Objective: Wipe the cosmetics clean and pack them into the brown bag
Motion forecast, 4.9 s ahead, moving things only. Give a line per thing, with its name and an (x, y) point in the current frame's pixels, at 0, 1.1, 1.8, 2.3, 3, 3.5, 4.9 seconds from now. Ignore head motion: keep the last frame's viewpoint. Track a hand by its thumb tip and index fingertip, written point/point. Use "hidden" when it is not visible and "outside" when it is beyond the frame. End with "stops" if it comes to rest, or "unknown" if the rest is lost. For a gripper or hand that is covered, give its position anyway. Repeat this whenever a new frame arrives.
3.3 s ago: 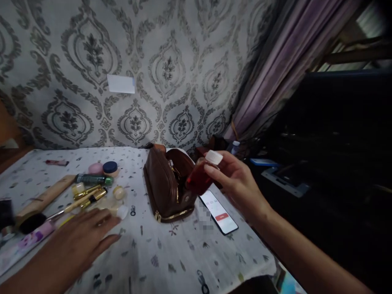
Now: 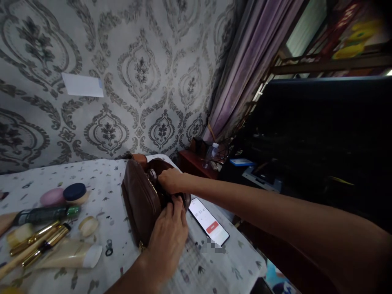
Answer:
left hand: (171, 218)/(179, 199) (171, 224)/(180, 201) (180, 239)/(188, 212) (179, 235)/(185, 219) (175, 242)/(183, 215) (172, 249)/(184, 213) (176, 240)/(183, 214)
right hand: (165, 187)/(163, 185) (172, 184)/(161, 176) (174, 199)/(174, 180) (178, 201)/(175, 186) (181, 203)/(175, 181) (188, 206)/(178, 180) (170, 194)/(168, 165)

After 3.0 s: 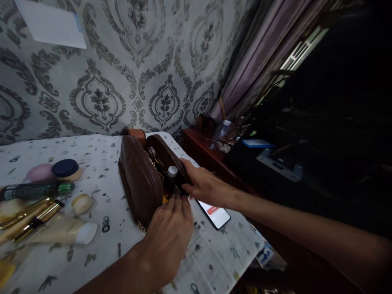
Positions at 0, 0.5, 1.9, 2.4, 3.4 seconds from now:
brown leather zip bag: (151, 180) (151, 182) (152, 181) (158, 182) (160, 179)
left hand: (175, 225)/(185, 197) (171, 232)/(186, 196) (176, 223)/(185, 197) (164, 168)/(168, 173) (144, 214)/(165, 196)
right hand: (183, 186)/(178, 161) (191, 190)/(182, 160) (171, 175)/(170, 143) (181, 179)/(189, 154) (180, 188)/(171, 193)

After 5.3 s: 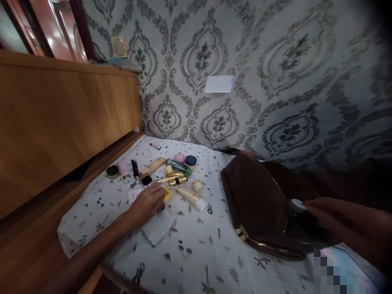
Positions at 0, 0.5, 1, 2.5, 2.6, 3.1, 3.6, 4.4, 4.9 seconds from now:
white wipe: (158, 226) (158, 226) (158, 226) (158, 226) (158, 226) (162, 232) (164, 235) (165, 232) (157, 219)
slim beige tube with metallic cap: (164, 180) (164, 180) (164, 180) (192, 202) (188, 204) (188, 200) (179, 206) stops

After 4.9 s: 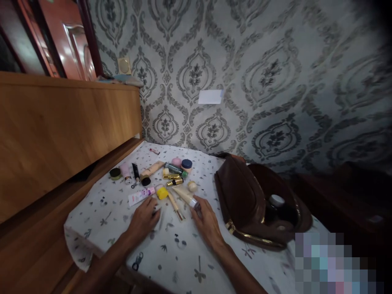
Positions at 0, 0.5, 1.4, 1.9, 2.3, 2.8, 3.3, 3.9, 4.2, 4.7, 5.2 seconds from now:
white wipe: (156, 214) (158, 208) (162, 207) (156, 191) (155, 191) (153, 192) (149, 189) (158, 188) (168, 178) (173, 183) (174, 185)
left hand: (157, 208)/(158, 210) (158, 207)/(157, 208) (155, 213)/(162, 213) (150, 196)/(150, 188) unknown
right hand: (193, 208)/(192, 197) (195, 208)/(193, 197) (188, 210)/(184, 200) (175, 221)/(175, 219) (177, 220)/(175, 217) (182, 218)/(175, 213) (183, 216)/(174, 212) (184, 214)/(176, 211) (188, 194)/(183, 193) (173, 161)/(173, 158) (138, 170)/(138, 169)

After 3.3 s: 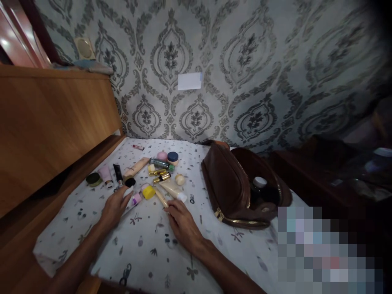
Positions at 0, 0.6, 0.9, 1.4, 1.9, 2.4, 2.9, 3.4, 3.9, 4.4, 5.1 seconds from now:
white wipe: (127, 194) (139, 194) (150, 186) (166, 192) (168, 192) (170, 193) (154, 183) (140, 174) (182, 193) (190, 202) (185, 204)
round jar with dark green lid: (93, 179) (93, 179) (93, 179) (93, 179) (93, 179) (89, 180) (158, 170) (193, 193) (189, 199) (196, 200) (193, 199)
left hand: (131, 192)/(132, 189) (142, 194)/(143, 193) (154, 182)/(154, 181) (167, 196)/(165, 192) (165, 195)/(168, 190) (168, 199)/(166, 197) (154, 183)/(157, 181) (141, 171)/(142, 169) (180, 194)/(184, 188) (192, 197)/(191, 194) (188, 198)/(181, 195)
right hand: (171, 214)/(161, 212) (171, 212)/(163, 211) (174, 191)/(168, 191) (157, 156)/(157, 153) (119, 172)/(118, 170) (90, 185)/(84, 183) (151, 172)/(154, 158) (186, 195)/(193, 181) (184, 206)/(190, 184) (186, 211)/(194, 180) (189, 206)/(188, 184)

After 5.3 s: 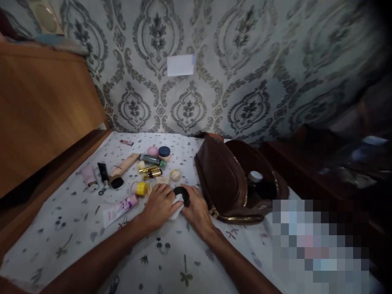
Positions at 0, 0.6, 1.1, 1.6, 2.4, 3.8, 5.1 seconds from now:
white wipe: (177, 206) (142, 177) (161, 190) (169, 196) (153, 196) (151, 196) (150, 187)
slim beige tube with metallic cap: (150, 204) (150, 204) (153, 209) (169, 200) (168, 183) (159, 192) (170, 186)
left hand: (182, 201)/(174, 199) (141, 163)/(142, 166) (161, 183)/(165, 181) (174, 198)/(173, 196) (162, 181)/(160, 181) (157, 174)/(158, 173) (146, 174)/(153, 166)
right hand: (183, 201)/(178, 186) (179, 201)/(178, 184) (152, 226)/(148, 222) (174, 201)/(170, 198) (187, 187)/(188, 186) (166, 204)/(165, 205) (173, 208)/(174, 205)

